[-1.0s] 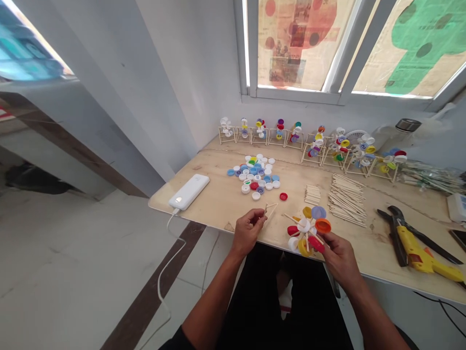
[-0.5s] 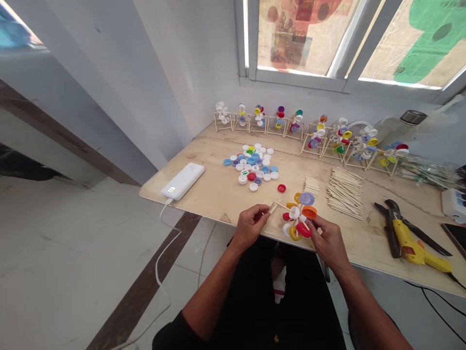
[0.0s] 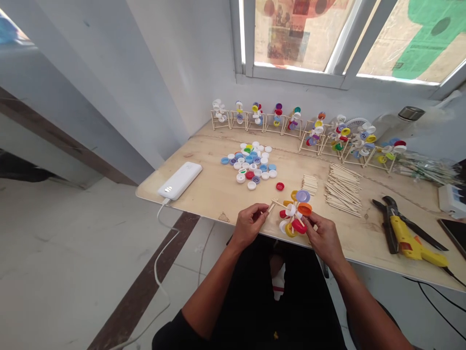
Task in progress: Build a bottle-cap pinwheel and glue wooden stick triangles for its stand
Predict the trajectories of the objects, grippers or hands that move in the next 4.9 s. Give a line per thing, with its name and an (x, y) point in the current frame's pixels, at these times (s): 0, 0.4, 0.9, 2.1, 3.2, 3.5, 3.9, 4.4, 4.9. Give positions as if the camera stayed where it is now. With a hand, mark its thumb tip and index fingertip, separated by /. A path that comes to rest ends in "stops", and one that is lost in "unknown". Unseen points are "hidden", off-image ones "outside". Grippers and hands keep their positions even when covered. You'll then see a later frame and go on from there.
colorful bottle-cap pinwheel: (296, 213) (294, 214) (294, 214) (291, 213) (281, 212) (281, 212) (287, 214) (281, 205) (235, 187)
wooden stick triangle: (270, 209) (271, 209) (271, 211) (272, 213) (269, 216) (268, 216) (269, 215) (253, 214) (214, 240)
left hand: (268, 214)/(270, 209) (269, 214)/(270, 209) (272, 200)/(276, 198) (275, 203)/(278, 202) (273, 205)/(276, 206) (273, 206)/(276, 205) (270, 213)/(271, 205) (248, 208)/(247, 202) (205, 235)/(207, 227)
right hand: (301, 218)/(297, 224) (300, 218)/(296, 222) (300, 219)/(295, 222) (298, 218)/(293, 218) (289, 215)/(285, 215) (289, 217)/(284, 216) (295, 216)/(289, 214) (290, 205)/(285, 206) (243, 187)/(239, 189)

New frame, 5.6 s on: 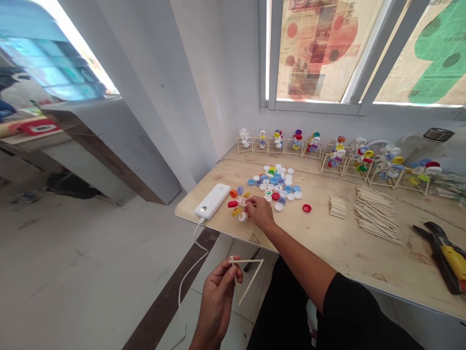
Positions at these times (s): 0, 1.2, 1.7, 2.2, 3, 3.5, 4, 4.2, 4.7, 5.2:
wooden stick triangle: (245, 275) (295, 282) (321, 300) (378, 299) (353, 249) (319, 226) (307, 224) (307, 223) stops
left hand: (236, 268)/(238, 260) (288, 271)/(285, 256) (315, 283)/(311, 269) (370, 280)/(361, 264) (356, 249)/(354, 241) (319, 234)/(318, 230) (309, 233)/(311, 230) (309, 233)/(311, 231) (307, 230)/(308, 228) (306, 230)/(305, 226)

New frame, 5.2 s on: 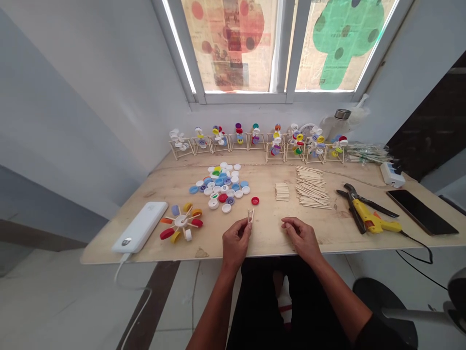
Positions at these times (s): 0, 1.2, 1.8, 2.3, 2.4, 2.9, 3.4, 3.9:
thin wooden stick: hidden hidden hidden hidden hidden hidden (309, 194) (307, 213)
thin wooden stick: hidden hidden hidden hidden hidden hidden (309, 195) (308, 214)
thin wooden stick: hidden hidden hidden hidden hidden hidden (310, 193) (309, 213)
left hand: (253, 225)/(253, 220) (252, 226)/(251, 219) (252, 227)/(250, 218) (251, 226)/(250, 218) (251, 226)/(250, 218) (252, 227)/(250, 219) (249, 225)/(245, 214) (238, 227)/(229, 214)
right hand: (287, 225)/(282, 222) (319, 205)/(315, 203) (321, 204)/(321, 205) (319, 199)/(318, 197) (318, 199)/(317, 198) (319, 199)/(318, 200) (317, 201)/(318, 205) (306, 219)/(308, 222)

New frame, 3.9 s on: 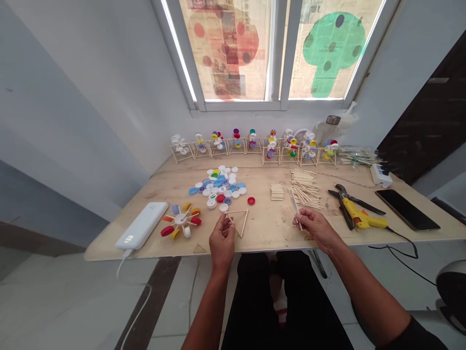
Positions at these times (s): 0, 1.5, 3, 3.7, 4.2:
thin wooden stick: (296, 209) (250, 211) (264, 235) (270, 218) (272, 223)
thin wooden stick: (297, 210) (251, 212) (265, 236) (271, 218) (273, 223)
thin wooden stick: (298, 209) (252, 211) (267, 235) (273, 217) (275, 223)
left hand: (233, 224)/(225, 212) (248, 204)/(248, 208) (269, 231)/(265, 246) (277, 223)/(277, 230) (276, 226)/(277, 233)
right hand: (295, 215)/(297, 218) (334, 210)/(335, 210) (316, 196)/(317, 199) (288, 221)/(285, 224) (280, 224)/(276, 222)

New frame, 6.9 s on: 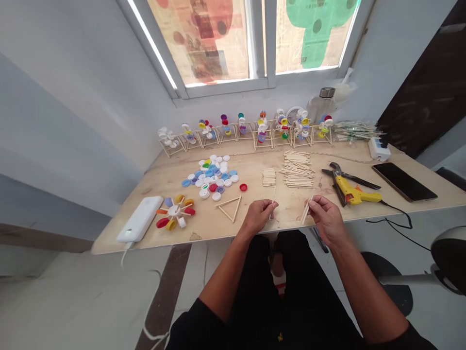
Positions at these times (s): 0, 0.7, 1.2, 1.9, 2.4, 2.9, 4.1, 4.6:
wooden stick triangle: (231, 208) (231, 208) (231, 208) (231, 208) (231, 208) (231, 208) (213, 212) (211, 213)
thin wooden stick: (272, 207) (287, 194) (270, 198) stops
thin wooden stick: (305, 211) (298, 210) (281, 208) (275, 214) (274, 220) (288, 205) (277, 213) (268, 213)
thin wooden stick: (307, 212) (299, 211) (282, 208) (276, 215) (275, 220) (289, 205) (279, 214) (269, 213)
left hand: (277, 204)/(274, 218) (283, 197)/(284, 200) (282, 217)/(284, 220) (273, 223)/(274, 229) (273, 227)/(273, 237) (284, 254)/(289, 260) (228, 218)/(226, 208) (263, 222)/(266, 225)
right hand: (308, 202)/(310, 204) (298, 201)/(300, 205) (279, 203)/(283, 206) (275, 206)/(278, 208) (274, 211)/(277, 213) (288, 192)/(293, 196) (277, 205)/(280, 207) (267, 205)/(270, 207)

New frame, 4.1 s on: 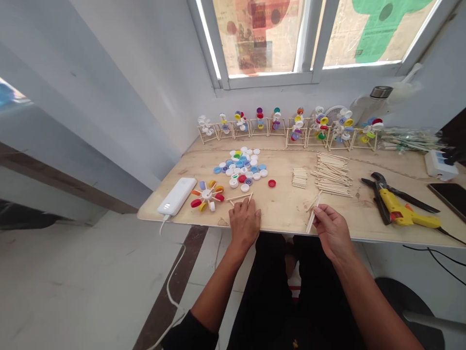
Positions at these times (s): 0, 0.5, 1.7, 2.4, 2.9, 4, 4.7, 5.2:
thin wooden stick: (312, 217) (301, 214) (294, 212) (293, 211) (290, 208) (286, 221) (288, 219) (289, 213)
thin wooden stick: (313, 218) (303, 215) (296, 211) (294, 211) (297, 207) (310, 208) (310, 208) (305, 210)
left hand: (256, 211)/(254, 201) (296, 223)/(297, 226) (299, 215)/(295, 220) (298, 213)/(295, 218) (294, 213)/(290, 216) (294, 215)/(290, 215) stops
right hand: (313, 208)/(314, 210) (302, 206)/(303, 208) (293, 204)/(297, 208) (292, 206)/(295, 209) (296, 208)/(297, 210) (309, 210)/(308, 209) (309, 210)/(310, 208) (306, 214)/(302, 212)

